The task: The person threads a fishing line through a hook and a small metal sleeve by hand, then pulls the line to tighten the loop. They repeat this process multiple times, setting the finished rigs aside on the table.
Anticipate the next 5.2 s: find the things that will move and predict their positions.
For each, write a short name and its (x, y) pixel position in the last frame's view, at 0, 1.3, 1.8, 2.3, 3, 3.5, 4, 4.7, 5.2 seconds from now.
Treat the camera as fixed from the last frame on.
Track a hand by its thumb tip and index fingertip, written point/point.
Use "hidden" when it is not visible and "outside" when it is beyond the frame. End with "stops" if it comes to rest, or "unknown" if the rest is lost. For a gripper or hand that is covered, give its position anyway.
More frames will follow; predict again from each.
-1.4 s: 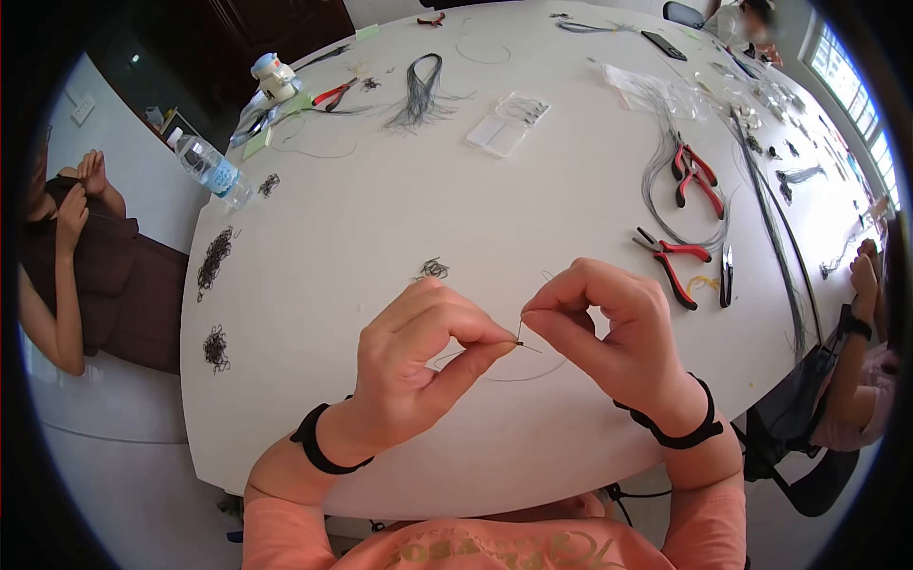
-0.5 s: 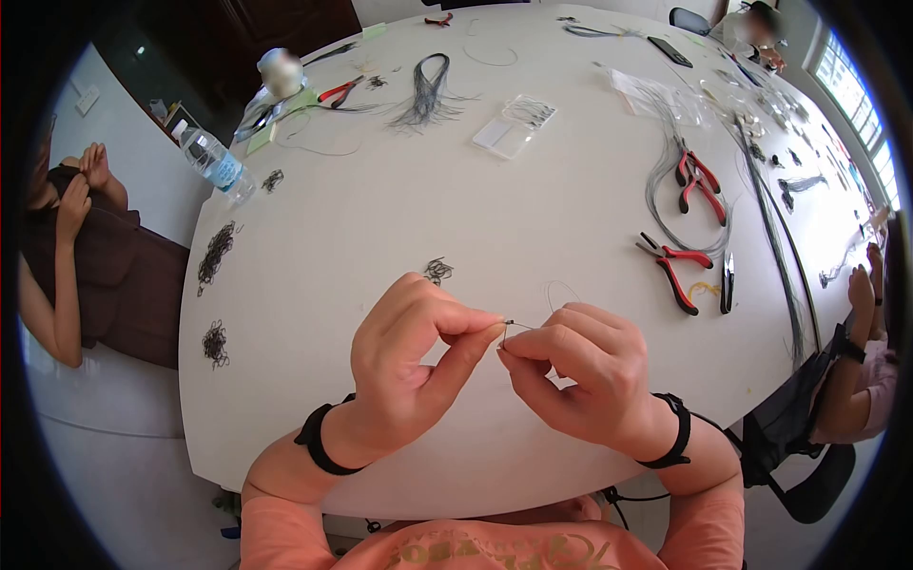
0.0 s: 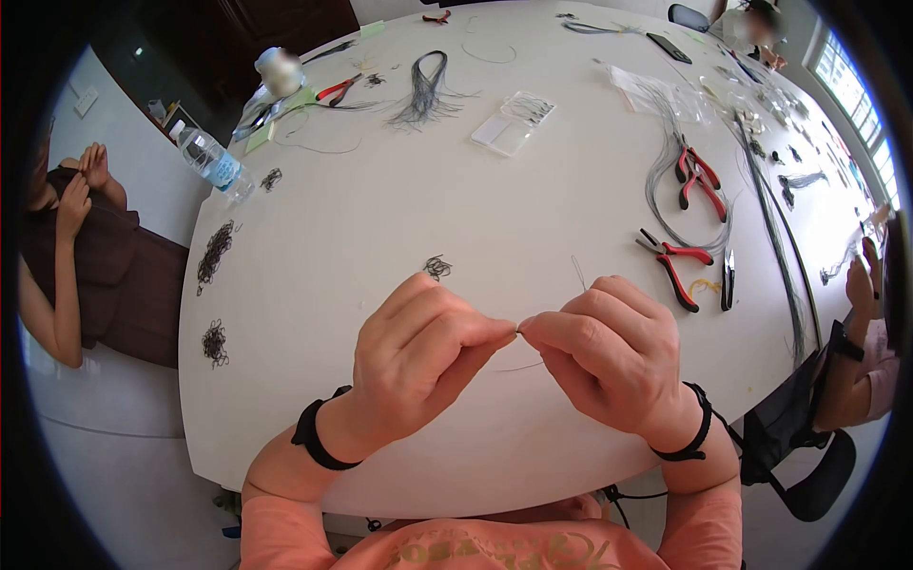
small dark fishing hook: (516, 331) (519, 340) (505, 315) (517, 332) (518, 338) (506, 317) (518, 333) (521, 338) (512, 325)
thin gray fishing line: (525, 366) (540, 273) (558, 281) (553, 267) (509, 289) (532, 289) (544, 274) (513, 285) (527, 289)
left hand: (495, 326)/(496, 330) (500, 346)/(495, 344) (480, 322)/(480, 319) (490, 331)/(497, 331) (495, 342)/(492, 342) (479, 321)/(483, 319) (495, 332)/(501, 327) (502, 344)/(497, 342) (488, 325)/(490, 327)
right hand: (547, 332)/(538, 328) (525, 325)/(534, 322) (523, 351)/(526, 353) (549, 340)/(537, 330) (525, 321)/(535, 321) (517, 349)/(525, 350) (537, 333)/(538, 332) (530, 329)/(538, 323) (521, 347)/(531, 350)

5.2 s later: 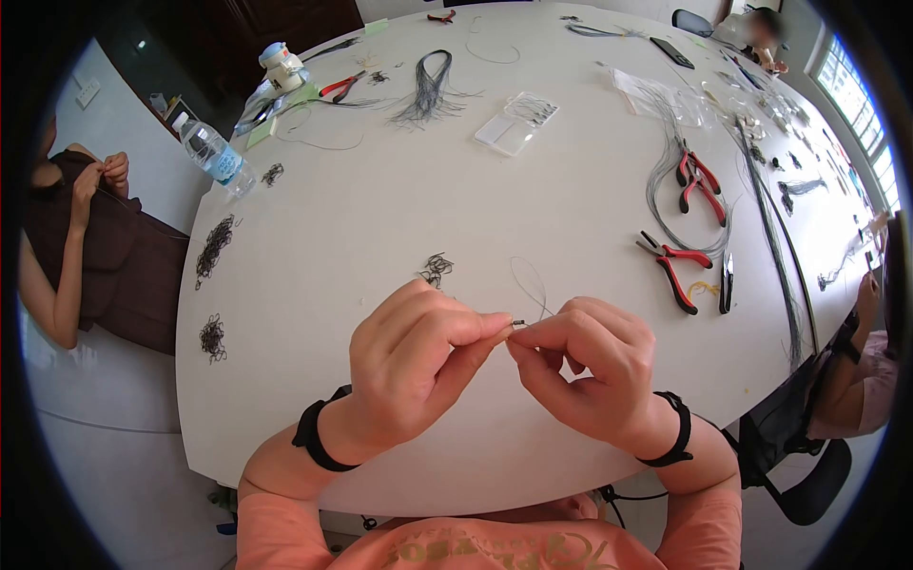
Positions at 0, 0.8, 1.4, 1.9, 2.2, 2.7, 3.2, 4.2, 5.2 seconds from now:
small dark fishing hook: (515, 322) (525, 336) (526, 339) (525, 341) (517, 329) (510, 313) (519, 332) (517, 327) (522, 336)
thin gray fishing line: (531, 286) (548, 274) (531, 281) (528, 277) (510, 287) (533, 283) (547, 269) (516, 290) (543, 285)
left hand: (491, 322)/(494, 323) (504, 335)/(504, 332) (498, 344)/(508, 339) (499, 347)/(499, 344) (494, 334)/(494, 330) (481, 317)/(490, 312) (495, 331)/(503, 326) (493, 335)/(495, 328) (501, 342)/(499, 335)
right hand: (523, 344)/(534, 347) (544, 329)/(546, 328) (545, 322)/(552, 319) (535, 326)/(544, 318) (521, 334)/(529, 329) (522, 344)/(523, 347) (543, 325)/(540, 325) (526, 338)/(532, 336) (541, 333)/(545, 330)

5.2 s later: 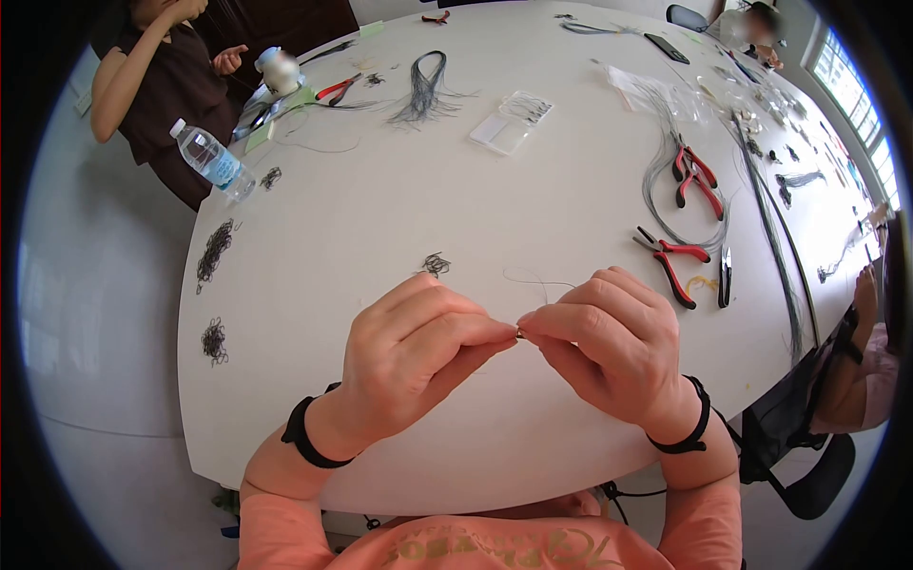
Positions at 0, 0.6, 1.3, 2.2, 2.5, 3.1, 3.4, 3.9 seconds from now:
small dark fishing hook: (518, 333) (501, 317) (387, 228) (408, 242) (483, 298) (516, 337) (522, 340) (508, 322)
thin gray fishing line: (538, 282) (504, 268) (474, 349) (478, 319) (526, 273) (539, 274) (548, 272) (554, 304)
left hand: (498, 339)/(495, 332) (489, 324)/(480, 313) (361, 234)/(371, 248) (387, 238)/(397, 252) (459, 306)/(450, 299) (500, 339)/(490, 337) (508, 342)/(502, 342) (495, 328)/(483, 327)
right hand: (537, 330)/(540, 326) (512, 329)/(517, 328) (537, 416)/(560, 374) (535, 389)/(545, 340) (563, 300)/(579, 263) (536, 339)/(549, 337) (540, 341)/(559, 350) (586, 309)/(608, 320)

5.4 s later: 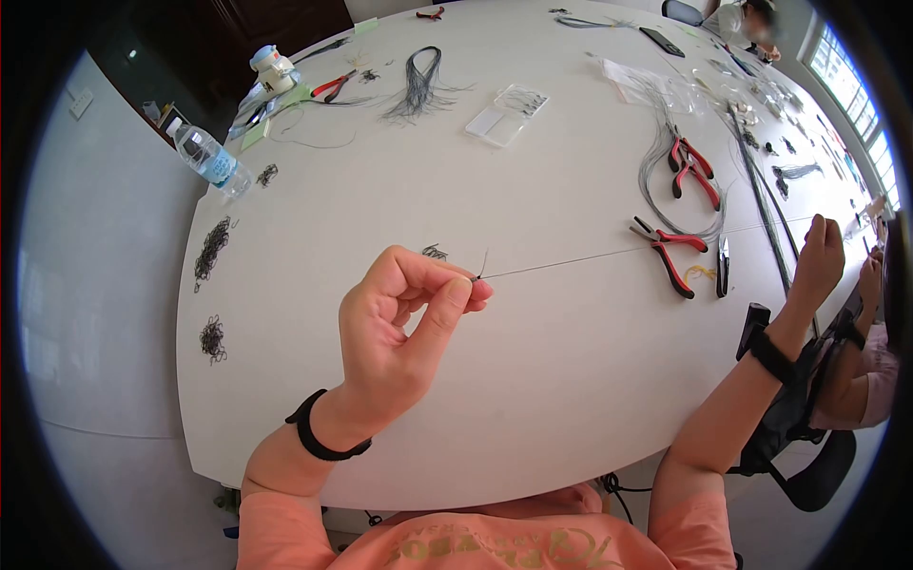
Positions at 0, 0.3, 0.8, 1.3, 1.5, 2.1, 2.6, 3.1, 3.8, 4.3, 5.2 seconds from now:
small dark fishing hook: hidden (481, 281) (493, 297) (503, 307) (493, 295) (490, 293) (474, 273) (495, 299) (513, 316) (519, 325) (521, 331)
thin gray fishing line: (628, 251) (628, 263) (548, 313) (536, 296) (552, 277) (573, 264) (567, 241) (530, 294) (631, 277) (550, 273) (670, 281)
right hand: (817, 215)/(810, 232) (827, 237)/(817, 252) (624, 256)/(626, 221) (564, 298)/(566, 299) (596, 281)/(599, 282) (630, 265)/(631, 260) (596, 265)/(602, 225) (543, 308)/(551, 295) (524, 325)/(534, 316) (534, 331)/(539, 323) (538, 334)/(536, 331)

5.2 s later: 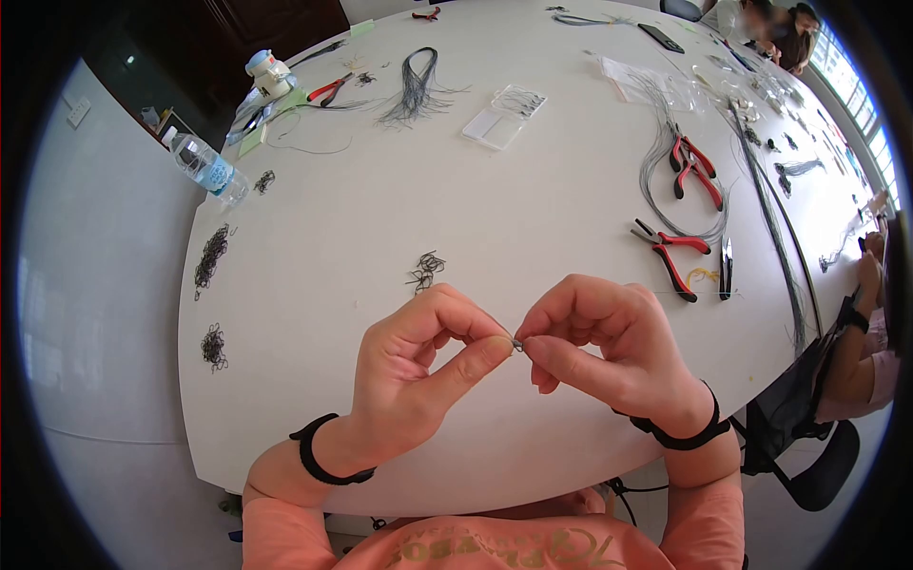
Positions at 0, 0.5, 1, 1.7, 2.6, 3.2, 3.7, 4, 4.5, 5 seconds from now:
small dark fishing hook: (516, 345) (521, 351) (531, 360) (503, 323) (506, 318) (511, 325) (514, 331) stops
thin gray fishing line: (671, 292) (678, 293) (539, 384) (529, 290) (549, 295) (517, 306) (512, 314) (507, 314) (509, 359) (512, 361)
left hand: (500, 352)/(496, 345) (503, 357)/(497, 352) (513, 365)/(508, 356) (487, 326)/(482, 323) (490, 324)/(478, 323) (487, 324)/(489, 313) (486, 334)/(486, 325) (491, 337)/(484, 334) stops
right hand: (534, 347)/(532, 344) (533, 356)/(531, 357) (533, 350)/(541, 366) (539, 330)/(546, 326) (562, 320)/(565, 287) (537, 335)/(543, 327) (535, 339)/(537, 330) (533, 336)/(532, 325) (527, 340)/(529, 330) (535, 344)/(531, 334)

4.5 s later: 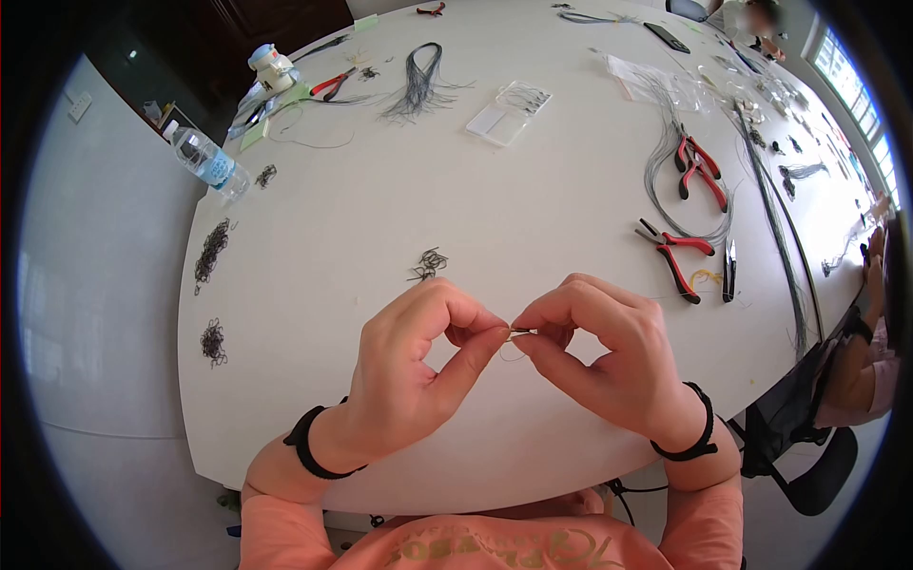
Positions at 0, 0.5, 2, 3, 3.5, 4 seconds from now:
thin gray fishing line: (512, 359) (514, 361) (516, 362) (531, 388) (544, 396) (549, 390)
right hand: (530, 340)/(532, 331) (538, 344)/(534, 334) (537, 333)/(535, 325) (537, 338)/(535, 329) (533, 339)/(535, 335) (551, 335)/(557, 332)

